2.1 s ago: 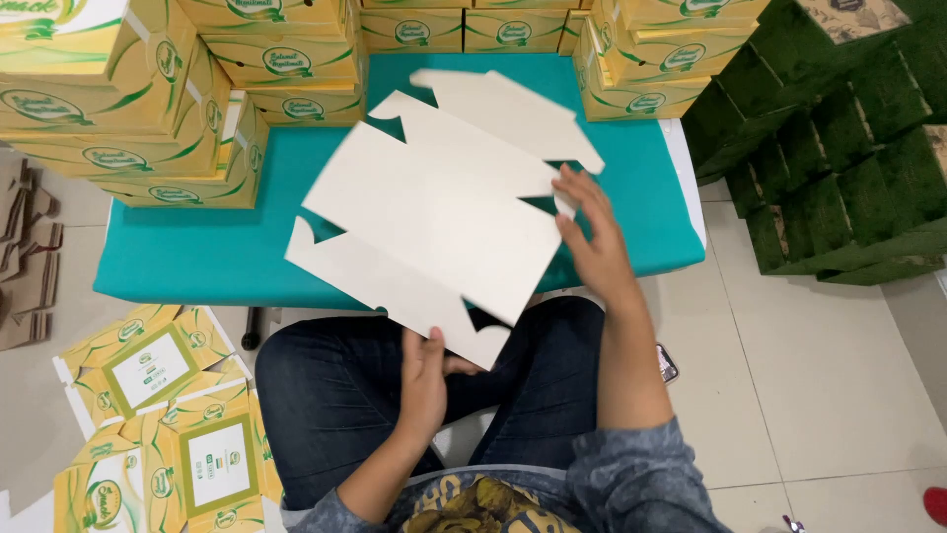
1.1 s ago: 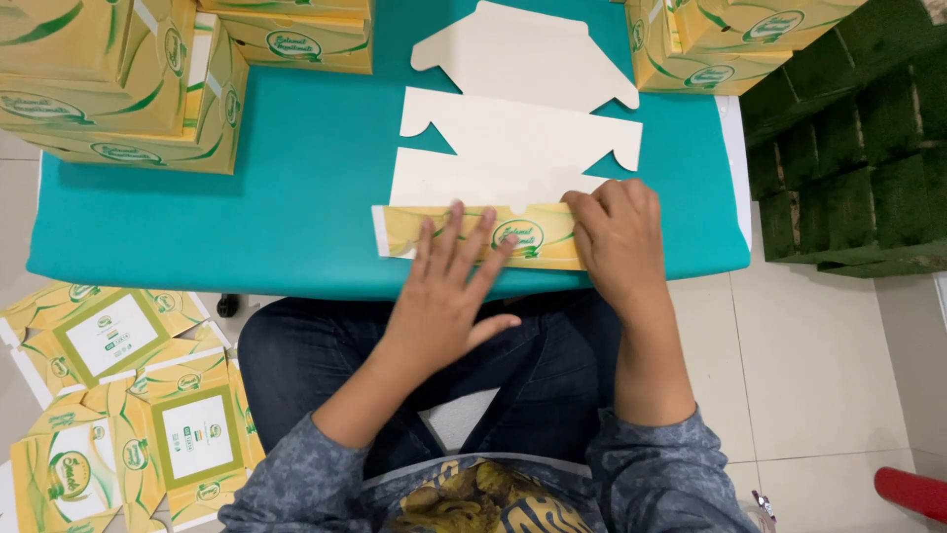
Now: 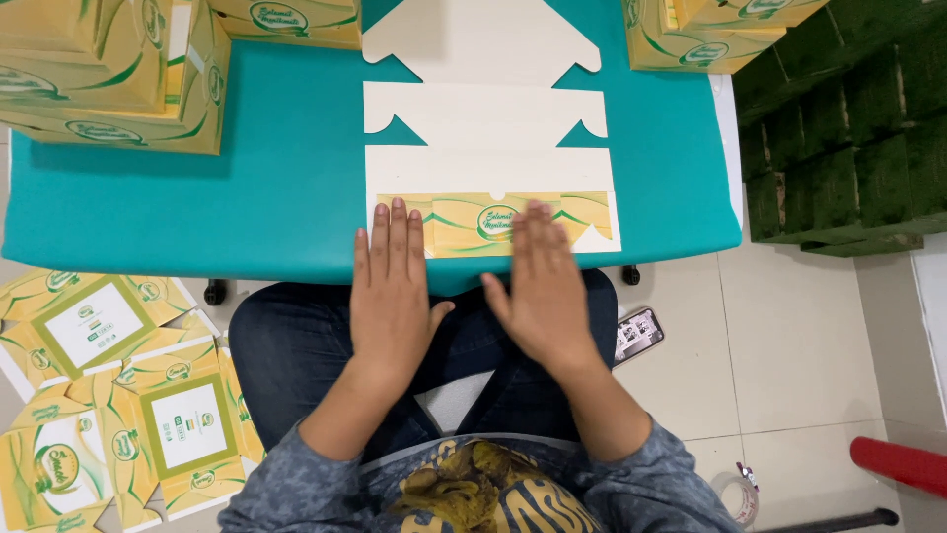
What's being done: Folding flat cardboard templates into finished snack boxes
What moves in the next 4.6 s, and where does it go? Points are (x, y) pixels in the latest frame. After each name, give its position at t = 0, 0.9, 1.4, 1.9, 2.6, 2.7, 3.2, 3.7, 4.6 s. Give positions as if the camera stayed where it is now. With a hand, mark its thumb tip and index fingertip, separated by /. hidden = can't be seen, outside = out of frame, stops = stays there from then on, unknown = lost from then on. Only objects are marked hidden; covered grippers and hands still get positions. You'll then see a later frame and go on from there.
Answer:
yellow and white cardboard box template: (488, 133) (496, 127) (503, 134) (502, 121) (504, 126) (505, 126) (507, 126) (510, 123) (529, 115)
left hand: (448, 307)/(415, 213) (466, 265)/(462, 205) (474, 171)/(486, 141) (527, 268)/(477, 166) (466, 294)/(425, 185) (461, 292)/(425, 184) (454, 291)/(424, 185) (426, 201)/(358, 114) (424, 133)/(377, 51)
right hand: (481, 277)/(519, 214) (535, 249)/(532, 207) (540, 193)/(569, 149) (510, 152)/(519, 107) (512, 233)/(542, 183) (468, 233)/(491, 179) (502, 237)/(503, 185) (602, 203)/(656, 169) (525, 194)/(532, 154)

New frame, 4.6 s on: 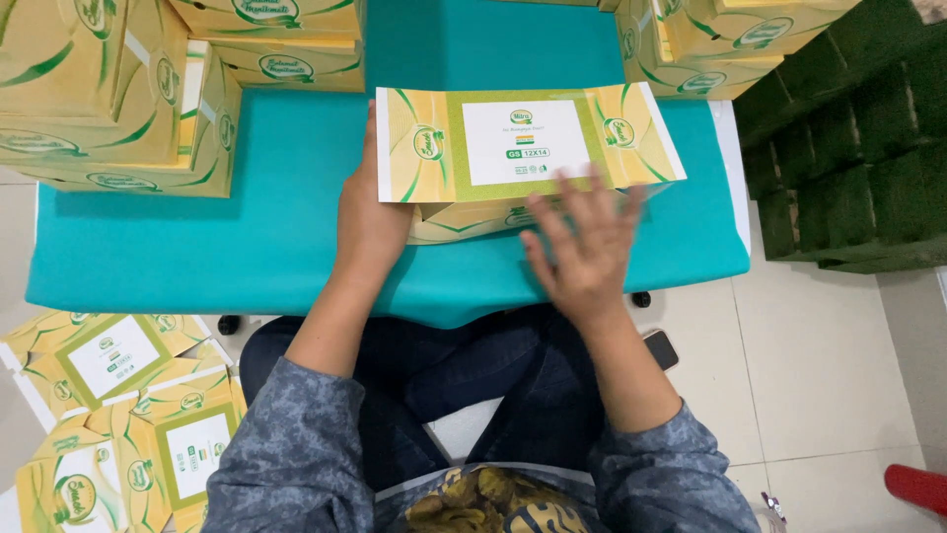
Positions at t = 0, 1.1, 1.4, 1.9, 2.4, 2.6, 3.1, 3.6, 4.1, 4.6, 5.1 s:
yellow and white cardboard box template: (521, 155) (502, 154) (508, 158) (506, 158) (539, 167) (587, 160) (583, 216) (563, 208) (551, 206) (551, 205) (559, 210)
left hand: (420, 173)/(373, 99) (517, 321)/(494, 216) (501, 316)/(490, 219) (510, 318)/(486, 220) (510, 334)/(495, 241) (522, 342)/(502, 244) (387, 268)/(392, 236) (414, 293)/(435, 281) (404, 257)/(384, 234) (421, 316)/(407, 262) (427, 306)/(415, 260)
right hand: (519, 231)/(524, 193) (551, 242)/(585, 204) (494, 272)/(496, 221) (598, 227)/(631, 199) (651, 149)/(644, 147) (720, 181)/(722, 157) (492, 307)/(464, 287) (485, 320)/(466, 280) (424, 340)/(410, 286) (419, 320)/(406, 263) (441, 320)/(415, 267)

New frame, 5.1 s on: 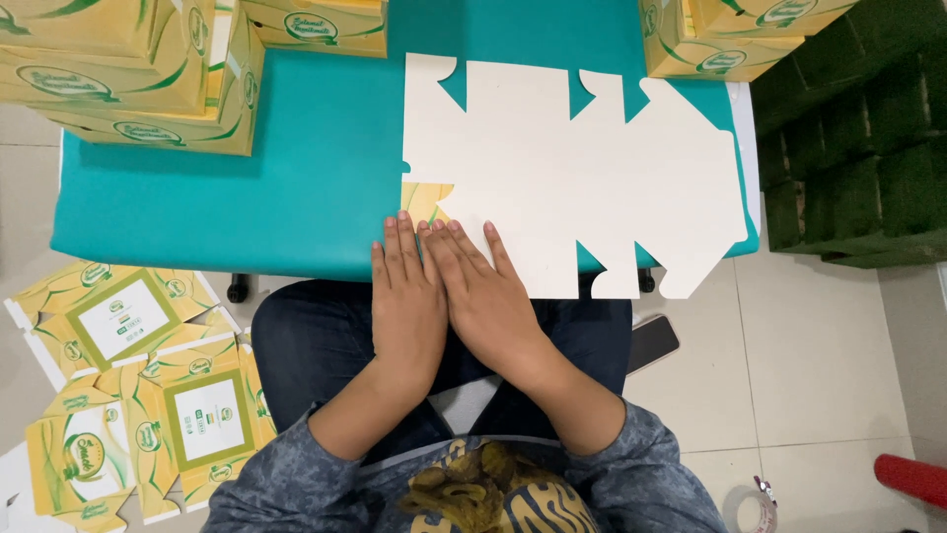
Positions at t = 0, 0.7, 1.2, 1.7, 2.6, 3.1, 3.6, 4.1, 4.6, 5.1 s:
yellow and white cardboard box template: (570, 178) (558, 179) (543, 182) (541, 184) (543, 183) (539, 173) (541, 168) (538, 172) stops
left hand: (433, 273)/(423, 226) (454, 307)/(423, 234) (449, 300)/(457, 238) (469, 301)/(454, 235) (472, 303)/(458, 236) (548, 291)/(552, 214) (545, 296)/(557, 215) (544, 301)/(568, 226) (550, 286)/(563, 224) (542, 280)/(560, 226)
right hand: (448, 282)/(424, 229) (483, 281)/(465, 252) (462, 226)/(471, 186) (485, 289)/(521, 230) (505, 304)/(539, 240) (577, 321)/(590, 260) (578, 217)/(588, 186) (560, 273)/(578, 219) (552, 286)/(572, 226) (554, 271)/(575, 196)

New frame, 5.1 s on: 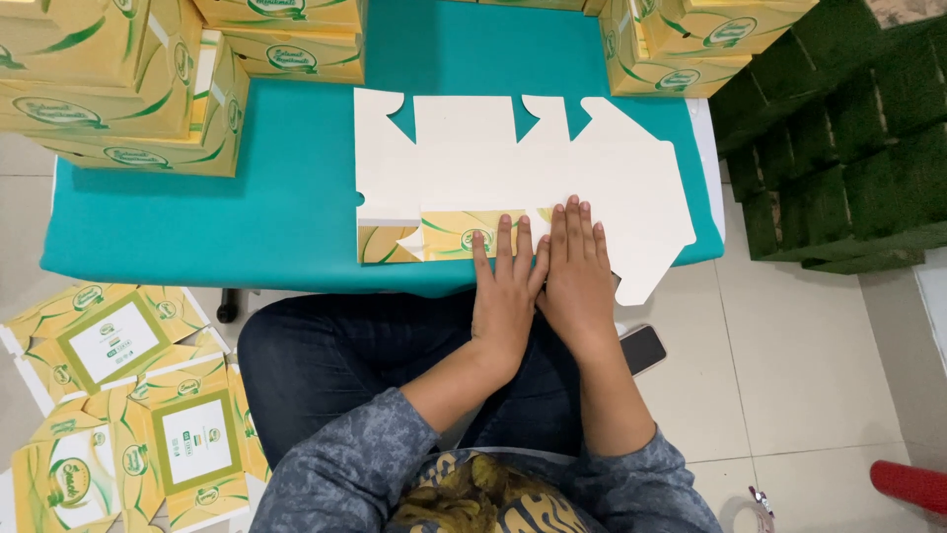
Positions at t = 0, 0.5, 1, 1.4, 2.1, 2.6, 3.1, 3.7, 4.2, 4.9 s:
yellow and white cardboard box template: (521, 187) (523, 189) (532, 187) (533, 187) (490, 194) (496, 191) (500, 192) (504, 198) (517, 191) (503, 151)
left hand: (531, 290)/(547, 237) (539, 302)/(565, 242) (535, 308)/(565, 244) (540, 304)/(565, 241) (567, 326)/(581, 254) (571, 306)/(600, 252) (578, 294)/(593, 249) (579, 282)/(587, 274) (494, 268)/(498, 264) (452, 291)/(459, 286)
right hand: (543, 281)/(561, 209) (635, 323)/(664, 286) (623, 254)/(674, 249) (638, 257)/(643, 256) (591, 262)/(603, 210) (619, 273)/(637, 230) (653, 264)/(659, 224) (670, 285)/(652, 245) (597, 343)/(592, 335) (489, 291)/(488, 284)

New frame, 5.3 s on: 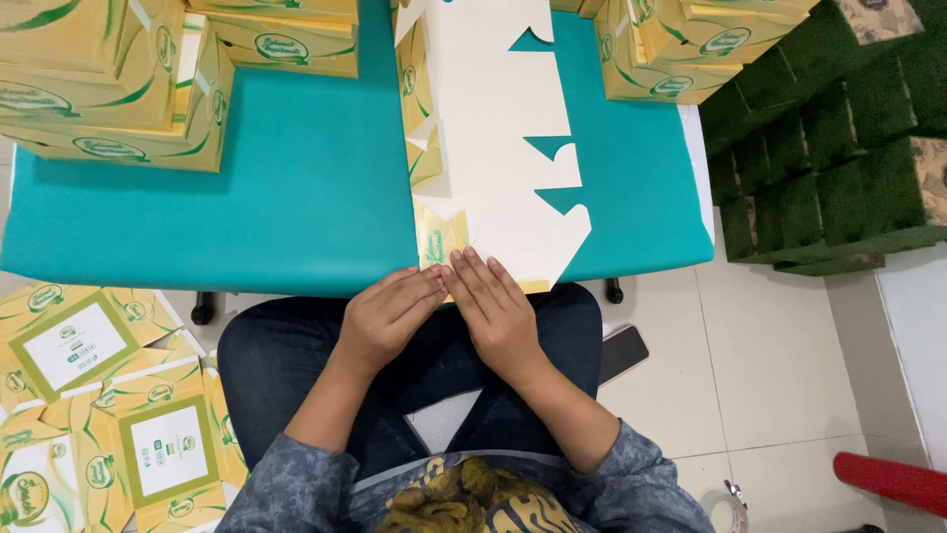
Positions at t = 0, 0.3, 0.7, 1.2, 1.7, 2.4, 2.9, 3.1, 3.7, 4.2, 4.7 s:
yellow and white cardboard box template: (488, 148) (491, 151) (495, 155) (487, 164) (478, 229) (529, 207) (524, 205) (525, 207) (527, 207) (531, 207) (534, 194)
left hand: (445, 287)/(448, 284) (443, 287)/(446, 285) (450, 289)/(449, 287) (435, 302)/(435, 302) (322, 306)/(329, 302) (376, 261)/(390, 215) (386, 258)/(388, 211) (389, 289)/(389, 216) (398, 288)/(388, 218) (428, 311)/(433, 226) (477, 310)/(480, 240)
right hand: (457, 290)/(438, 265) (531, 281)/(515, 260) (463, 304)/(449, 282) (549, 293)/(538, 272) (483, 363)/(475, 348) (434, 263)/(430, 223) (388, 292)/(394, 231) (390, 301)/(389, 237) (414, 290)/(413, 231) (499, 331)/(481, 259) (498, 228)/(516, 187)

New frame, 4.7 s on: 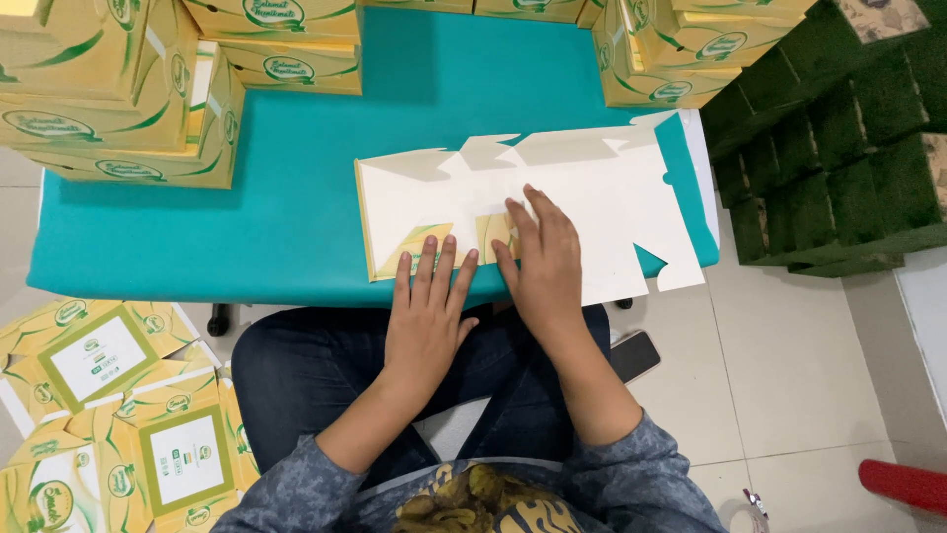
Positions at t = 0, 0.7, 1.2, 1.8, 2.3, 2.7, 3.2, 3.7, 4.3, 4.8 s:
yellow and white cardboard box template: (528, 204) (519, 223) (519, 224) (520, 223) (503, 211) (498, 207) (499, 214) (493, 216) (494, 208) (485, 212)
left hand: (475, 319)/(475, 250) (474, 316)/(468, 257) (468, 307)/(466, 258) (473, 317)/(488, 251) (493, 322)/(516, 259) (506, 318)/(517, 257) (512, 314)/(517, 258) (508, 307)/(514, 260) (536, 330)/(530, 260) (564, 309)/(593, 256)
right hand: (493, 239)/(509, 198) (479, 316)/(493, 259) (467, 306)/(473, 230) (545, 331)/(521, 288) (606, 267)/(615, 234) (574, 239)/(579, 194) (551, 269)/(584, 230) (505, 287)/(516, 238) (555, 282)/(583, 238) (666, 319)/(668, 292)

